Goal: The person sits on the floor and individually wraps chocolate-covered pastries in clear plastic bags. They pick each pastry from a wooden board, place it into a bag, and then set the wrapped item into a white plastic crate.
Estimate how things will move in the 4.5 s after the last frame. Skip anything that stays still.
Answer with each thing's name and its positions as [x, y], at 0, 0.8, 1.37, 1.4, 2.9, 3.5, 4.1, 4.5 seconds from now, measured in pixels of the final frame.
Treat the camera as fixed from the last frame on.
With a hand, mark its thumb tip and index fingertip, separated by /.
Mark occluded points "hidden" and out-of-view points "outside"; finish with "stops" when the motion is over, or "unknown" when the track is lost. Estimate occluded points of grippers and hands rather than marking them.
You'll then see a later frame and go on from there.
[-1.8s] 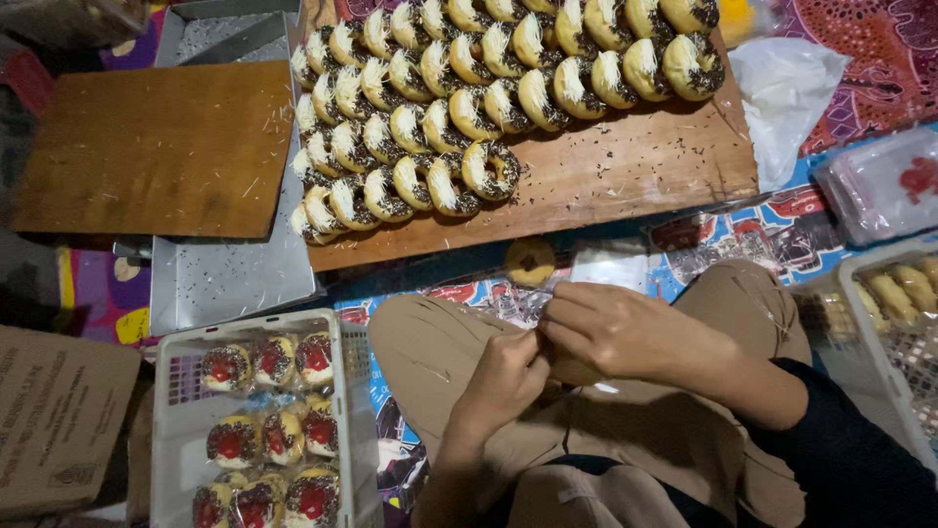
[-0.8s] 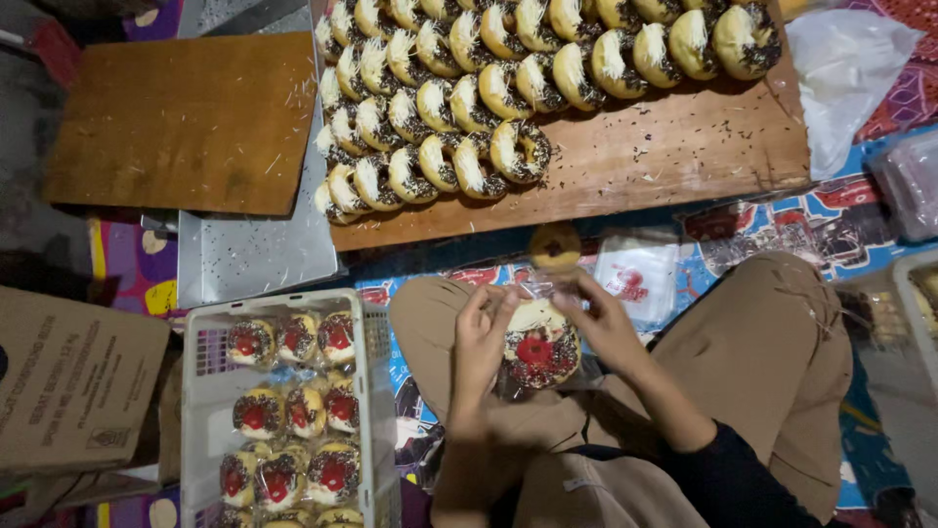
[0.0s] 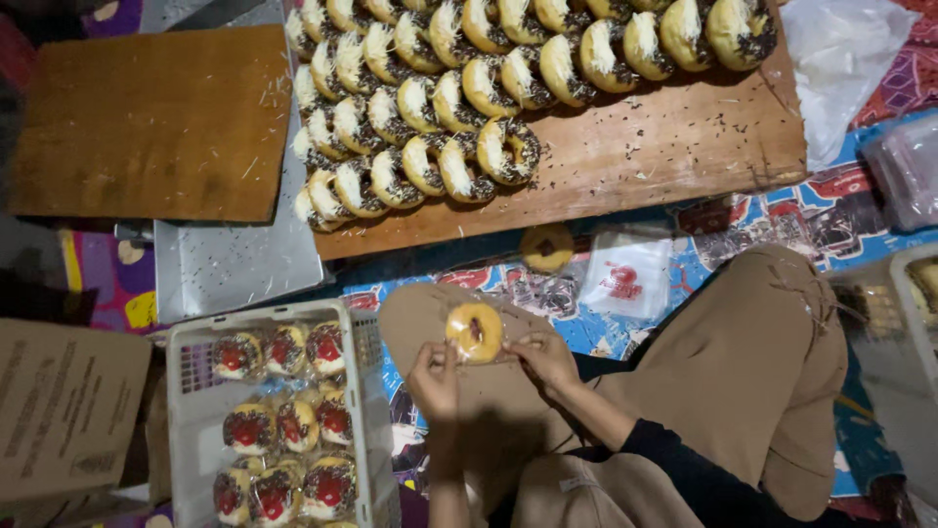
bagged chocolate-sprinkle donut: [473, 333] [544, 251] stops
chocolate-sprinkle and cheese donut: [507, 151] [507, 151] [507, 151] [507, 151] [583, 169] [509, 272] [602, 383] [594, 377]
clear plastic bag with red logo: hidden [624, 291] [679, 262] [675, 260] [471, 275] [502, 262] [598, 364] [592, 364]
left hand: [452, 344]/[448, 352] [574, 264]/[561, 238] [692, 324]/[712, 304] [692, 327]/[712, 304] [425, 267]/[455, 250] [475, 273]/[492, 221] [584, 333]/[584, 327] [576, 340]/[563, 342]
right hand: [507, 341]/[516, 348] [632, 283]/[632, 279] [646, 290]/[642, 246] [643, 288]/[641, 243] [554, 189]/[647, 120] [522, 311]/[561, 217] [576, 307]/[570, 285] [595, 346]/[569, 326]

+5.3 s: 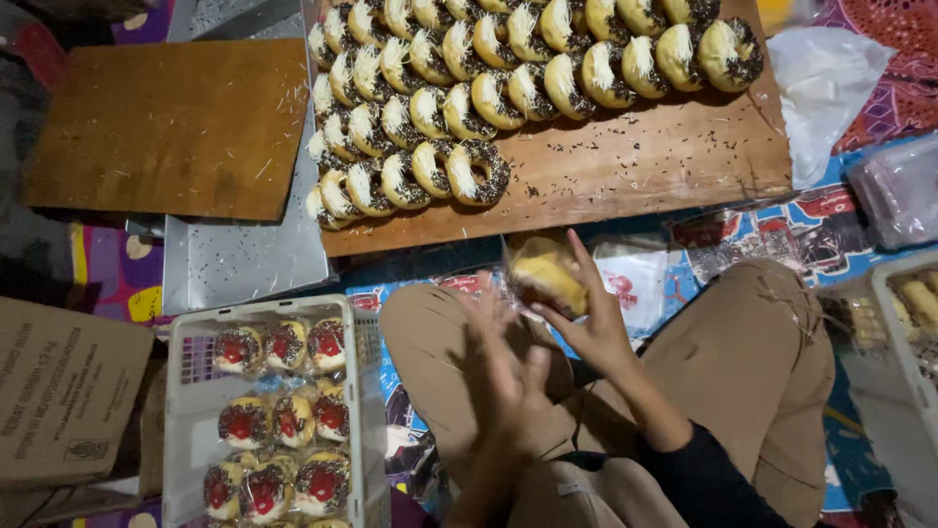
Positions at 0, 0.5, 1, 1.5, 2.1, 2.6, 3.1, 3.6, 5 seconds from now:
chocolate-sprinkle and cheese donut: [547, 279] [523, 387] [465, 366] [521, 256] [502, 256] stops
chocolate-sprinkle and cheese donut: [478, 173] [478, 173] [478, 173] [478, 173] [478, 173] [478, 173] [463, 170] [573, 158] [575, 355]
clear plastic bag with red logo: [542, 279] [523, 375] [464, 369] [521, 256] hidden hidden hidden hidden hidden
clear plastic bag with red logo: hidden hidden hidden hidden [621, 285] [614, 289] [435, 302] [436, 295] [568, 341]
left hand: [532, 349]/[469, 301] [481, 335]/[490, 347] [437, 375]/[433, 380] [513, 249]/[501, 256] [588, 259]/[572, 236] [604, 312]/[576, 254] [405, 301]/[415, 292] [397, 296]/[417, 276] [525, 284]/[516, 268]
right hand: [536, 308]/[566, 239] [547, 321]/[543, 330] [516, 363]/[521, 373] [628, 267]/[630, 258] [626, 276]/[628, 276] [625, 275]/[649, 223] [451, 206]/[498, 133] [548, 203]/[630, 121] [577, 312]/[566, 297]

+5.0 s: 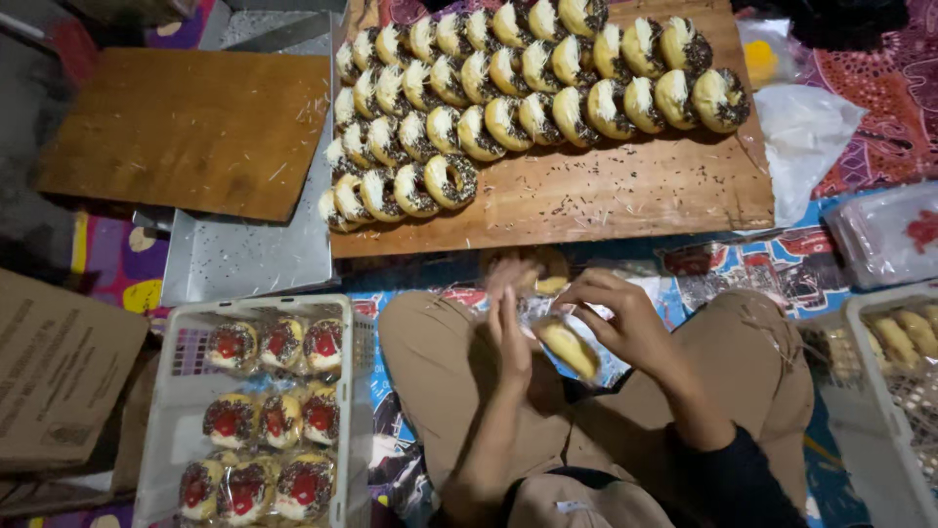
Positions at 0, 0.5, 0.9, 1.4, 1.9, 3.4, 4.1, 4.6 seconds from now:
chocolate-sprinkle and cheese donut: [569, 349] [591, 379] [491, 307] [499, 355] [446, 333] [504, 367] [428, 341] [491, 314]
clear plastic bag with red logo: [563, 340] [594, 377] [489, 304] [498, 355] [446, 335] [503, 355] [427, 343] [490, 313]
left hand: [525, 286]/[518, 271] [572, 343]/[563, 349] [467, 296]/[480, 279] [456, 315]/[470, 307] [417, 352]/[416, 352] [468, 331]/[474, 328] [400, 363]/[401, 365] [457, 324]/[446, 311]
right hand: [573, 313]/[563, 297] [591, 352]/[570, 324] [676, 255]/[682, 221] [515, 336]/[505, 307] [483, 339]/[482, 350] [531, 304]/[533, 319] [459, 339]/[463, 349] [492, 313]/[496, 306]

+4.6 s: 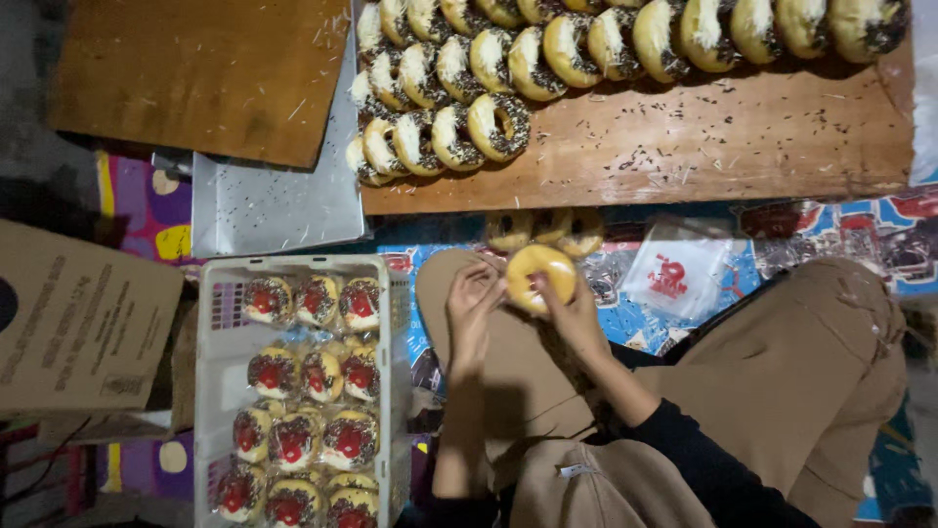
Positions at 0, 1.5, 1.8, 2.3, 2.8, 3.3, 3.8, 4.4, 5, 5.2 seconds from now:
bagged chocolate-sprinkle donut: [550, 224] outside outside outside outside hidden hidden hidden hidden hidden
chocolate-sprinkle and cheese donut: [509, 229] [922, 366] [902, 419] outside outside hidden hidden hidden hidden hidden
chocolate-sprinkle and cheese donut: [539, 279] [887, 423] [880, 485] outside outside hidden hidden hidden hidden hidden
chocolate-sprinkle and cheese donut: [498, 126] [498, 126] [498, 126] [498, 126] [498, 126] [498, 126] [498, 126] [498, 126] [498, 126] [613, 135]
clear plastic bag with red logo: hidden hidden hidden hidden hidden [683, 255] [695, 268] [475, 247] [455, 272] [482, 252]
left hand: [502, 289]/[490, 274] [876, 425]/[808, 293] [897, 491]/[899, 370] [658, 265]/[640, 217] [559, 283]/[541, 260] [601, 318]/[587, 300] [704, 274]/[659, 243] [452, 238]/[460, 233] [423, 272]/[434, 256] [441, 242]/[468, 223]
right hand: [542, 280]/[545, 270] [840, 468]/outside [829, 473]/outside outside outside [710, 247]/[714, 237] [716, 280]/[712, 276] [557, 202]/[552, 195] [597, 183]/[657, 102] [599, 165]/[664, 92]

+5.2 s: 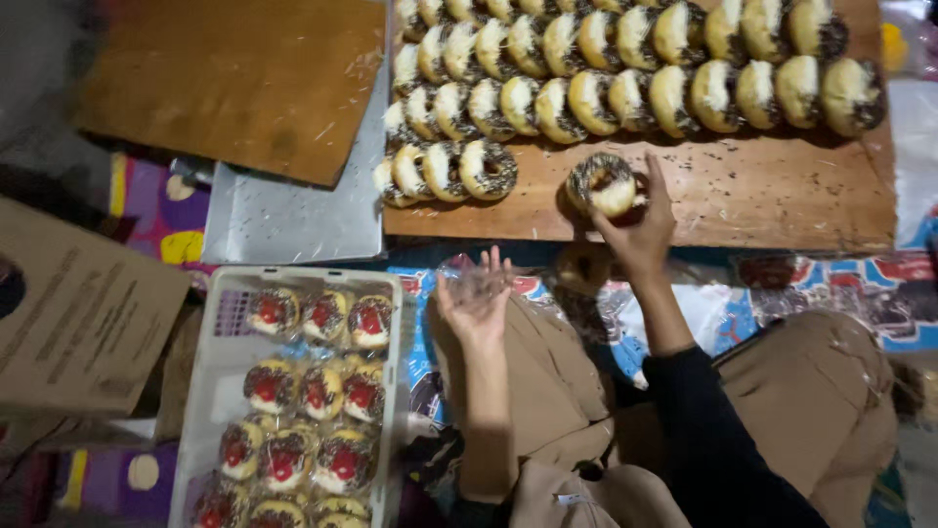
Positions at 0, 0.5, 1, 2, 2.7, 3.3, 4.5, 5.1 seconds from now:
chocolate-sprinkle and cheese donut: [602, 186] [571, 306] [571, 303] [604, 370] [570, 361] [504, 291] [579, 276] [579, 276]
clear plastic bag with red logo: [473, 286] [536, 295] [573, 311] [620, 377] [579, 363] [511, 289] [588, 280] hidden
clear plastic bag with red logo: hidden hidden hidden hidden hidden hidden [665, 306] [576, 293]
left hand: [435, 273]/[461, 257] [488, 287]/[509, 251] [553, 307]/[592, 260] [574, 344]/[582, 337] [533, 295]/[552, 296] [460, 251]/[464, 249] [644, 334]/[635, 319] [543, 296]/[562, 283]
right hand: [589, 211]/[649, 150] [573, 335]/[636, 271] [589, 342]/[589, 334] [723, 288]/[733, 272] [587, 318]/[575, 280] [538, 236]/[534, 241] [683, 300]/[688, 303] [572, 367]/[570, 287]

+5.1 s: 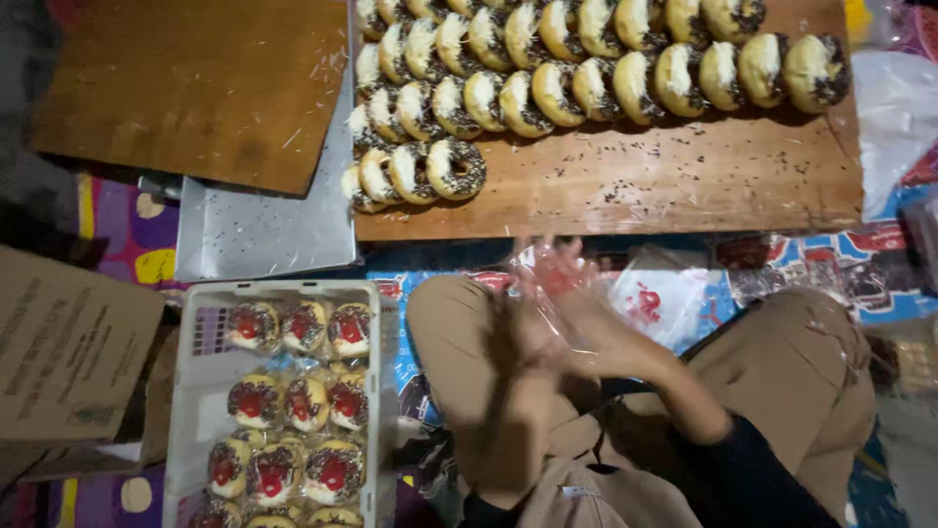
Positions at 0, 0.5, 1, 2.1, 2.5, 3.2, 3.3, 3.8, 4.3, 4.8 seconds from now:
chocolate-sprinkle and cheese donut: [456, 169] [512, 197] [592, 177] [582, 283] [579, 296] [584, 311] [631, 369] [633, 394] [529, 291] [540, 361]
clear plastic bag with red logo: [554, 286] [386, 314] [444, 293] [510, 279] [512, 290] [582, 309] [627, 365] [637, 396] [531, 294] [543, 363]
left hand: [521, 290]/[539, 276] [355, 309]/[365, 301] [407, 283]/[423, 274] [482, 289]/[482, 239] [491, 303]/[474, 241] [550, 295]/[554, 255] [552, 298]/[547, 266] [609, 362]/[604, 361] [512, 312]/[493, 274] [501, 316]/[512, 318]
right hand: [554, 359]/[548, 279] [516, 225]/[543, 138] [556, 194]/[644, 146] [581, 321]/[655, 230] [585, 339]/[657, 237] [616, 362]/[607, 350] [618, 354]/[610, 333] [647, 378]/[620, 351] [618, 337]/[636, 268] [565, 322]/[545, 306]

